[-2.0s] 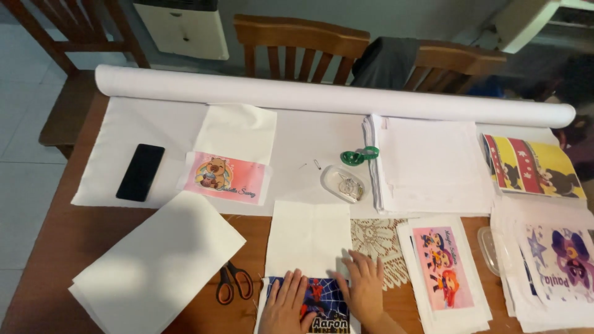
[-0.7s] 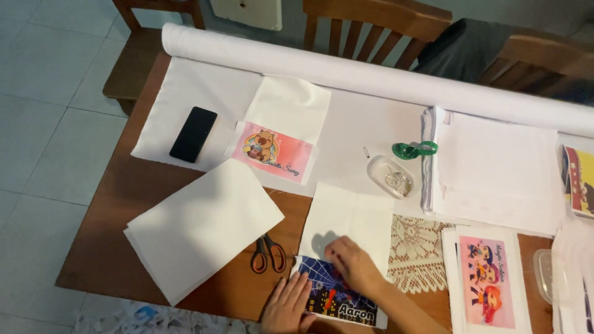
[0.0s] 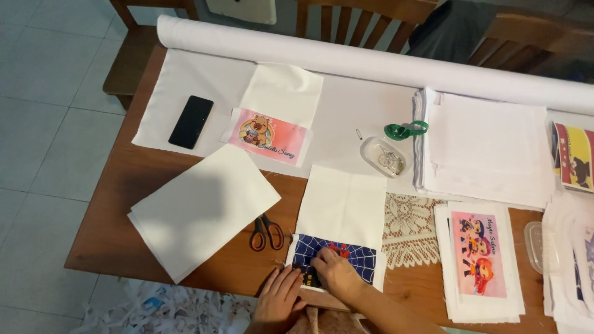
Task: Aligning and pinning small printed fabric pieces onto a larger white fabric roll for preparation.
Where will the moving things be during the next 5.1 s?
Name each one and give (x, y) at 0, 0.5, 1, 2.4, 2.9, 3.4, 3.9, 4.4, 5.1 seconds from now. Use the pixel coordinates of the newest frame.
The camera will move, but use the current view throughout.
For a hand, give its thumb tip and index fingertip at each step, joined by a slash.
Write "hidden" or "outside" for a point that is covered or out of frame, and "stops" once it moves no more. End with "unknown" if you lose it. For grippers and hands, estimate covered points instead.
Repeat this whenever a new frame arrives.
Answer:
right hand: (320, 266)/(313, 263) (321, 268)/(315, 270) (312, 266)/(310, 268) (377, 160)/(379, 153) (399, 155)/(397, 155) (419, 171)/(417, 174) (394, 229)/(394, 230) (351, 291)/(357, 293) (370, 277)/(361, 273)

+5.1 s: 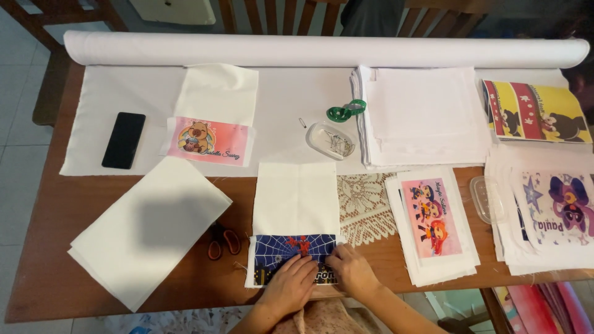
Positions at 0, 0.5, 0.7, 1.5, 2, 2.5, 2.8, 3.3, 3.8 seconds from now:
white fabric panel with Spider-Man Aaron print: (296, 226) (296, 226) (296, 226) (296, 226) (296, 226) (296, 226) (298, 230) (265, 204) (207, 119)
left hand: (318, 284)/(319, 266) (319, 288)/(319, 270) (318, 288)/(319, 269) (315, 288)/(319, 272) (316, 294)/(323, 269) (289, 232)/(281, 213) (270, 191)/(254, 187) (231, 202)/(229, 193) (170, 74)/(155, 52)
right hand: (337, 265)/(328, 262) (336, 272)/(329, 267) (333, 267)/(327, 266) (325, 264)/(324, 263) (336, 263)/(334, 257) (327, 234)/(335, 219) (326, 193)/(340, 194) (294, 200)/(300, 183) (249, 84)/(262, 75)

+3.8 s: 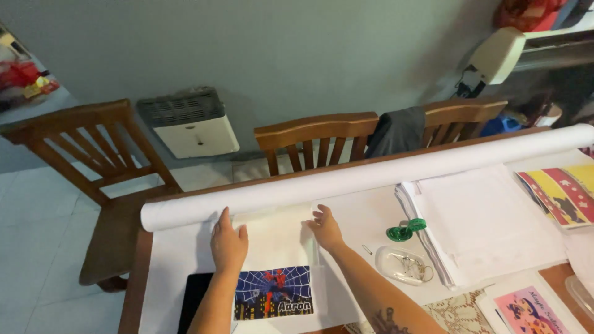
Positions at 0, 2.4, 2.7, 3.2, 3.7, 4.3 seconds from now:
left hand: (243, 230)/(229, 213) outside outside outside outside (347, 323)/(341, 325)
right hand: (310, 222)/(318, 209) outside outside outside outside (415, 313)/(418, 297)

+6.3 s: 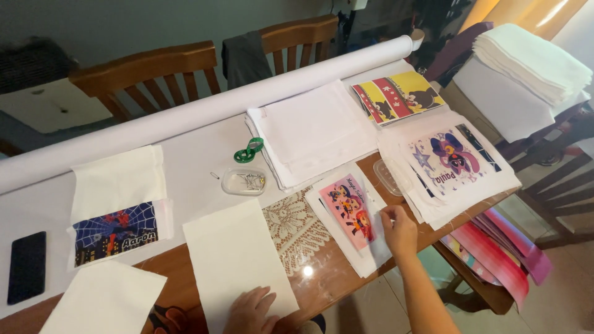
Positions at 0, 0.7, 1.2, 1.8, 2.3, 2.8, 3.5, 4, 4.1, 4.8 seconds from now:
pink Mayte Salina printed fabric: (350, 212) (352, 210) (305, 265) (283, 296) (267, 295) (263, 296) (264, 288) (258, 290) (262, 306) (261, 301)
left hand: (275, 318)/(272, 294) (284, 323)/(276, 295) (313, 328)/(305, 287) (227, 326)/(230, 329) (198, 331)/(198, 318) (189, 329)/(185, 312) (190, 318)/(186, 311) (193, 330)/(196, 330) outside (208, 299)/(209, 304)
right hand: (384, 214)/(384, 215) (384, 228)/(398, 226) (319, 303)/(317, 306) (334, 265)/(336, 252) (331, 277)/(326, 261) (336, 283)/(327, 268) (338, 272)/(330, 261) (315, 271)/(313, 272) (315, 282)/(317, 287) (284, 260)/(288, 264)

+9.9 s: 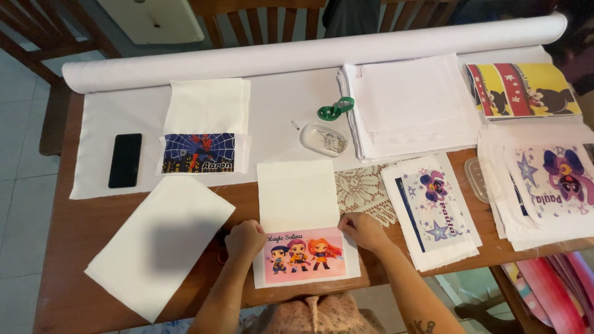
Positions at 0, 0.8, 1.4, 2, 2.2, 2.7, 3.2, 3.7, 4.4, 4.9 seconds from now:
left hand: (256, 234)/(263, 237) (257, 234)/(263, 238) (256, 235)/(262, 237) (261, 249)/(267, 241) (273, 259)/(267, 237) (301, 256)/(279, 232) (290, 246)/(282, 232) (299, 252)/(278, 231) (300, 263)/(281, 236) (295, 263)/(275, 236)
right hand: (342, 228)/(343, 227) (341, 230)/(345, 228) (341, 230)/(345, 227) (342, 226)/(346, 226) (341, 227)/(346, 226) (341, 214)/(345, 215) (334, 139)/(334, 143) (334, 143)/(334, 144) (294, 206)/(290, 206) (282, 233)/(279, 235)

